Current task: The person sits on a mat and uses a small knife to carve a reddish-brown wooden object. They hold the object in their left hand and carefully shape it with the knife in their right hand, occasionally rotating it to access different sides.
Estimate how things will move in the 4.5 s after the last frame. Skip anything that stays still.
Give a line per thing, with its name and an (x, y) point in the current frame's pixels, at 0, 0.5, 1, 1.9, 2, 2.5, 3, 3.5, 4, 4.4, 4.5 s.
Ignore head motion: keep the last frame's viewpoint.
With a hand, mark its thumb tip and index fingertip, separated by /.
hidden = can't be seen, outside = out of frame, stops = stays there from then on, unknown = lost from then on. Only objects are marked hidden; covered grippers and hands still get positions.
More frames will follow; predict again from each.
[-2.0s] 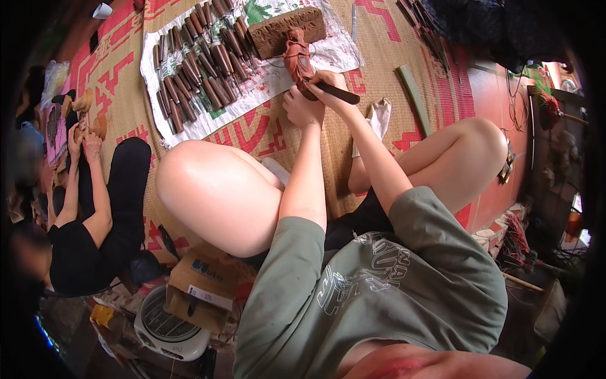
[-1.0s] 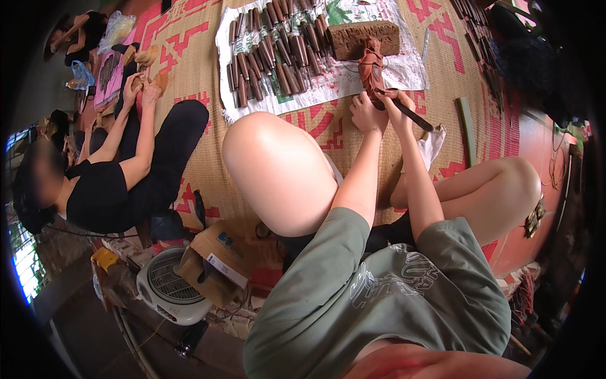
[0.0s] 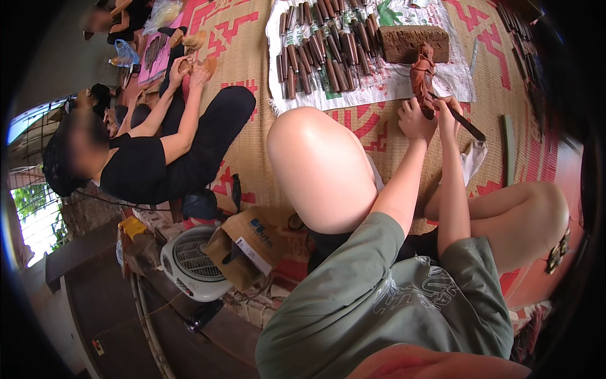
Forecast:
long dark carving knife: (460, 118) (463, 124) (461, 125) (457, 123) (453, 121) (447, 112) (448, 118) (448, 120) (456, 118) stops
left hand: (434, 112)/(415, 101) (431, 114)/(410, 99) (431, 112)/(411, 98) (429, 109)/(411, 100) (427, 108)/(411, 101) (423, 107)/(411, 102) stops
right hand: (437, 99)/(437, 101) (439, 104)/(439, 105) (439, 105)/(439, 104) (435, 101)/(436, 100) (432, 98)/(433, 98) (426, 94)/(427, 97) (429, 96)/(431, 100) stops

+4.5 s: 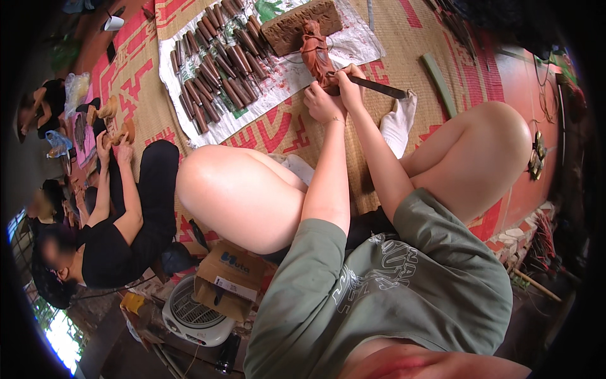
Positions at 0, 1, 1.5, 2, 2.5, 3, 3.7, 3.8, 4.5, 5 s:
long dark carving knife: (370, 85) (361, 85) (368, 88) (370, 85) (359, 66) (357, 72) (358, 73) (359, 72) stops
right hand: (337, 71)/(340, 75) (333, 73)/(336, 75) (337, 70)/(338, 73) (342, 71)/(343, 73) (325, 51)/(331, 53) (327, 55)/(333, 60) (327, 57)/(333, 62) (328, 58)/(334, 63) stops

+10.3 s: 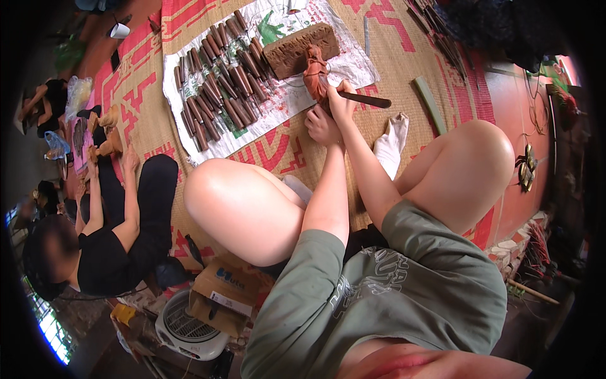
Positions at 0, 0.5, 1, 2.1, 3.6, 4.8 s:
long dark carving knife: (358, 98) (352, 95) (364, 98) (364, 99) (357, 86) (356, 82)
left hand: (322, 110)/(318, 111) (322, 111)/(319, 111) (321, 110)/(317, 110) (331, 111)/(304, 105) (334, 101)/(314, 105) (331, 103)/(318, 107)
right hand: (332, 87)/(339, 94) (333, 87)/(339, 93) (334, 84)/(339, 91) (332, 85)/(334, 88) (321, 76)/(325, 76) (321, 73)/(325, 74)

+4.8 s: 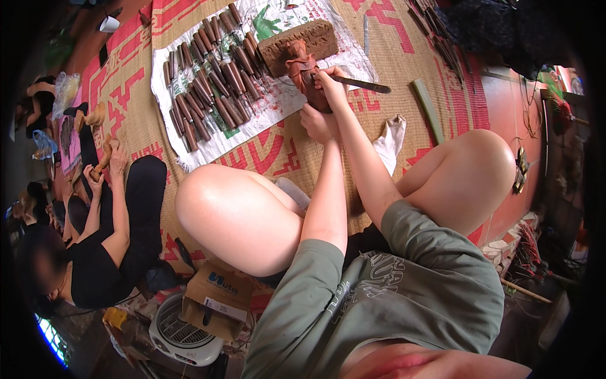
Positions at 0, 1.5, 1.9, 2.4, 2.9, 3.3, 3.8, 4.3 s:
long dark carving knife: (354, 82) (355, 87) (358, 93) (360, 91) (365, 91) (363, 89) (363, 91) (367, 91)
right hand: (317, 72)/(321, 73) (320, 75)/(326, 76) (326, 78)/(332, 83) (329, 78)/(335, 85) (331, 81)/(338, 88) (330, 81)/(337, 87) (330, 82)/(337, 88) (335, 83)/(341, 88)

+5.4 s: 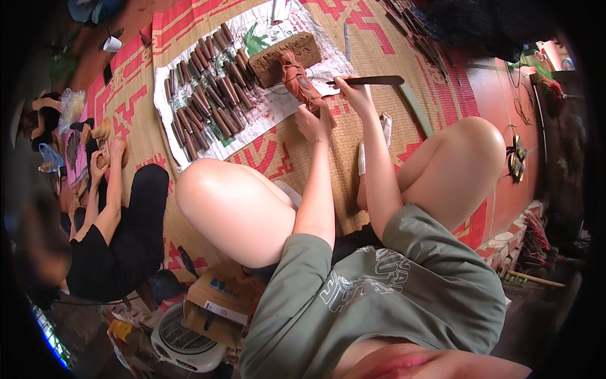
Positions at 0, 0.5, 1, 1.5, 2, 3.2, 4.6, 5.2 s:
reddish-brown wooden figurine: (300, 83) (308, 101) (308, 101) (308, 101) (308, 101) (298, 83) stops
long dark carving knife: (365, 81) (305, 87) (311, 69) (322, 70) (337, 83) (345, 107) (341, 101) (342, 107)
left hand: (324, 102)/(307, 105) (284, 61)/(281, 51) (259, 68)/(261, 66) (269, 72)/(273, 59) (283, 74)/(285, 79) (324, 107)/(298, 104) stops
right hand: (335, 78)/(334, 82) (309, 117)/(318, 123) (356, 73)/(351, 72) (349, 72)/(344, 64) (322, 79)/(322, 80) (319, 97)/(320, 99) (314, 93)/(322, 96) (313, 96)/(321, 99)

